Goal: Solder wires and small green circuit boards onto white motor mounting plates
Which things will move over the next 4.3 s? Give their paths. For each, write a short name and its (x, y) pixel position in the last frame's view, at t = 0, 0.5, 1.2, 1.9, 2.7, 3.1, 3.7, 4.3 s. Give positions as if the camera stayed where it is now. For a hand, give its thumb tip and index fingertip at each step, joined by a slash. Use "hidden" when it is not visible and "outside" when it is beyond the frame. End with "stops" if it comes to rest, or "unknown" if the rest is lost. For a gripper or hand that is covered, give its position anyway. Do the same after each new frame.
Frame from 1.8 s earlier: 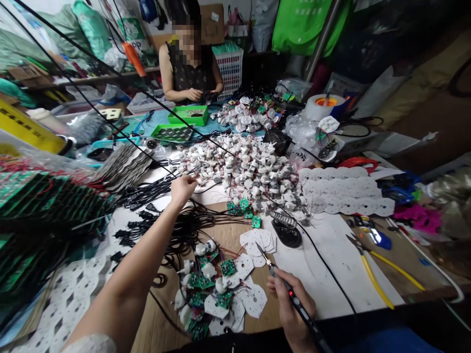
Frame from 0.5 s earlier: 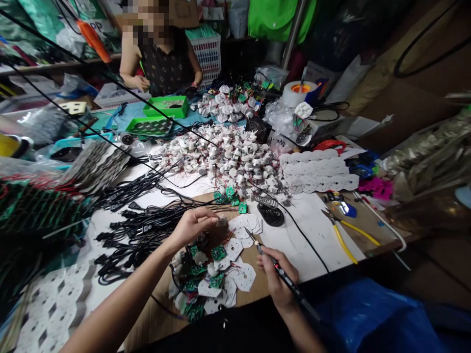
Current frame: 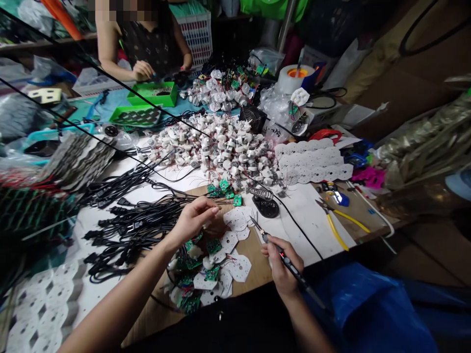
soldering iron: (284, 259) (280, 260) (280, 262) (277, 263) (270, 267) (269, 266) (275, 264) (276, 264)
small white motor with wires: (210, 213) (200, 216) hidden hidden hidden hidden hidden hidden
left hand: (220, 210)/(218, 213) (194, 216)/(204, 207) (210, 212)/(211, 213) (228, 223)/(225, 227) (227, 226)/(224, 230) (227, 226)/(225, 229) (227, 225)/(224, 230) (228, 226)/(228, 228)
right hand: (270, 244)/(267, 237) (266, 246)/(263, 239) (265, 246)/(262, 240) (263, 247)/(258, 241) (253, 250)/(249, 243) (252, 249)/(248, 243) (260, 249)/(256, 242) (261, 248)/(257, 242)

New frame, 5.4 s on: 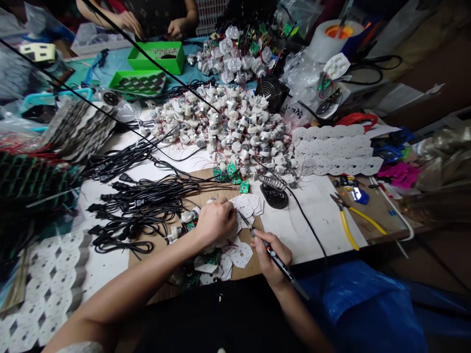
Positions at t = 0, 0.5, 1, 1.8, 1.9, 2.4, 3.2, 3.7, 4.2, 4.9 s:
soldering iron: (274, 256) (276, 252) (258, 245) (265, 245) (269, 247) (300, 245) (294, 246) (294, 244) (264, 257) (262, 254)
white motor mounting plate: hidden hidden hidden hidden hidden (253, 193) (237, 208) stops
small green circuit board with cord: (245, 186) (245, 186) (245, 186) (245, 186) (245, 202) (241, 209) (246, 205) (229, 221) (212, 236) (212, 236)
left hand: (231, 212)/(230, 215) (232, 217)/(230, 223) (228, 222)/(225, 222) (235, 188)/(230, 193) (238, 186)/(230, 193) (250, 193)/(240, 197) (252, 188)/(241, 185) (232, 204)/(228, 209) (221, 209)/(219, 214) (221, 210)/(219, 216)
right hand: (258, 239)/(255, 232) (264, 242)/(264, 232) (256, 230)/(243, 221) (255, 231)/(254, 222) (260, 235)/(260, 225) (289, 226)/(287, 220) (282, 224)/(279, 217) (283, 229)/(281, 223) (248, 240)/(245, 234) (246, 239)/(243, 233)

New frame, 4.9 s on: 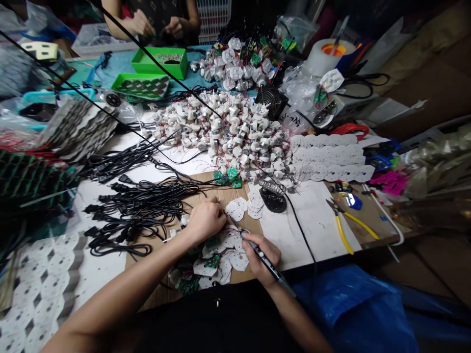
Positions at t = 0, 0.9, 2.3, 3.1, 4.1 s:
soldering iron: (262, 257) (270, 256) (262, 254) (271, 246) (269, 246)
left hand: (221, 213)/(219, 219) (224, 210)/(222, 213) (223, 210)/(222, 213) (226, 201)/(224, 203) unknown
right hand: (246, 242)/(243, 236) (254, 239)/(251, 232) (245, 237)/(242, 231) (260, 237)/(258, 230) (257, 234)/(254, 229)

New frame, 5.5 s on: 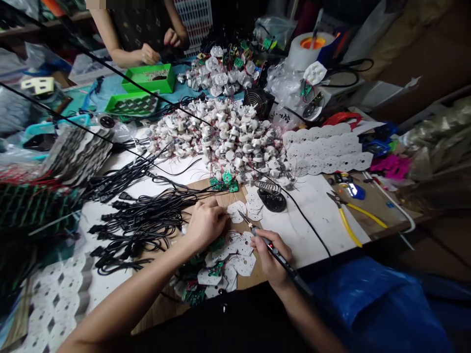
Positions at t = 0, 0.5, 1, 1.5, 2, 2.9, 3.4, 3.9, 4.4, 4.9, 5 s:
left hand: (226, 214)/(225, 217) (224, 216)/(223, 220) (223, 217)/(222, 221) (223, 217)/(223, 221) (225, 213)/(225, 217) (224, 217)/(224, 221) (224, 218)/(223, 222) (224, 218)/(223, 223) (224, 218)/(224, 223) (233, 237)/(233, 239) (233, 234)/(235, 236)
right hand: (258, 237)/(256, 231) (256, 239)/(252, 233) (252, 239)/(248, 234) (250, 240)/(246, 234) (257, 238)/(253, 232) (253, 238)/(250, 233) (252, 239)/(249, 233) (252, 239)/(249, 234) (258, 237)/(255, 232) (263, 238)/(260, 232) (262, 239)/(260, 232)

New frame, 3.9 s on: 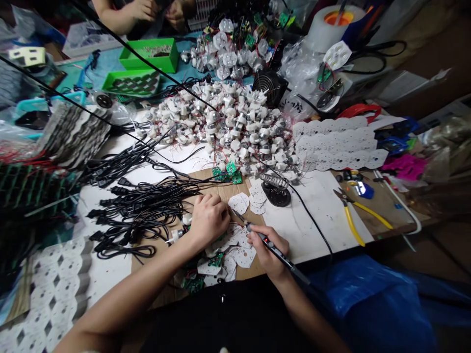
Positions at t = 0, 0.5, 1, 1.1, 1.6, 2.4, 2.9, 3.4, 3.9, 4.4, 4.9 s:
soldering iron: (270, 245) (276, 245) (281, 248) (281, 249) (287, 250) (285, 244) (286, 245) (284, 244) (283, 244) (293, 245) (313, 241)
small green circuit board with cord: hidden hidden hidden hidden (216, 175) (216, 175) (216, 175) (216, 175) (216, 175) (224, 199) hidden
left hand: (225, 209)/(225, 214) (226, 210)/(225, 214) (235, 229)/(234, 231) (235, 226)/(236, 228) (231, 207)/(246, 209) (213, 196)/(215, 194) (208, 197)/(212, 188) (204, 190)/(209, 184) (206, 191)/(209, 189) (216, 192)/(219, 190) (232, 193)/(230, 193)
right hand: (253, 232)/(250, 227) (260, 231)/(257, 226) (265, 232)/(262, 225) (265, 233)/(263, 226) (271, 233)/(270, 226) (270, 233)/(269, 225) (269, 232)/(269, 224) (270, 233)/(268, 225) (267, 232)/(266, 225) (278, 231)/(276, 223) (299, 223)/(298, 216)

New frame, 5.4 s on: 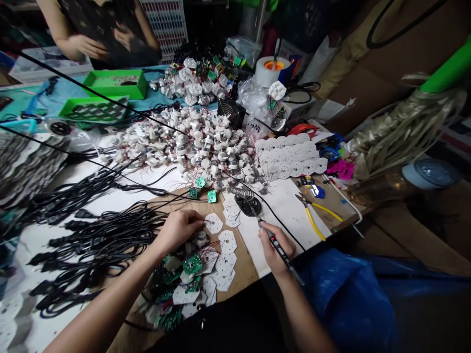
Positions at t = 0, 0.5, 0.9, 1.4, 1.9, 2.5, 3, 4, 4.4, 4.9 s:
soldering iron: (276, 244) (266, 260) (246, 260) (242, 259) (245, 259) (250, 258) (247, 256) (244, 255) (248, 254) (261, 257)
left hand: (204, 220)/(203, 222) (199, 226)/(200, 228) (197, 227)/(198, 230) (196, 227)/(198, 230) (197, 227)/(198, 230) (198, 217)/(198, 220) (201, 219)/(201, 224) (200, 221)/(201, 224) (200, 218)/(201, 222) (214, 193)/(218, 187)
right hand: (263, 229)/(262, 224) (251, 245)/(249, 238) (230, 250)/(227, 242) (226, 249)/(223, 242) (228, 249)/(225, 241) (233, 244)/(231, 238) (230, 244)/(227, 237) (227, 245)/(225, 237) (235, 243)/(233, 237) (248, 245)/(245, 237)

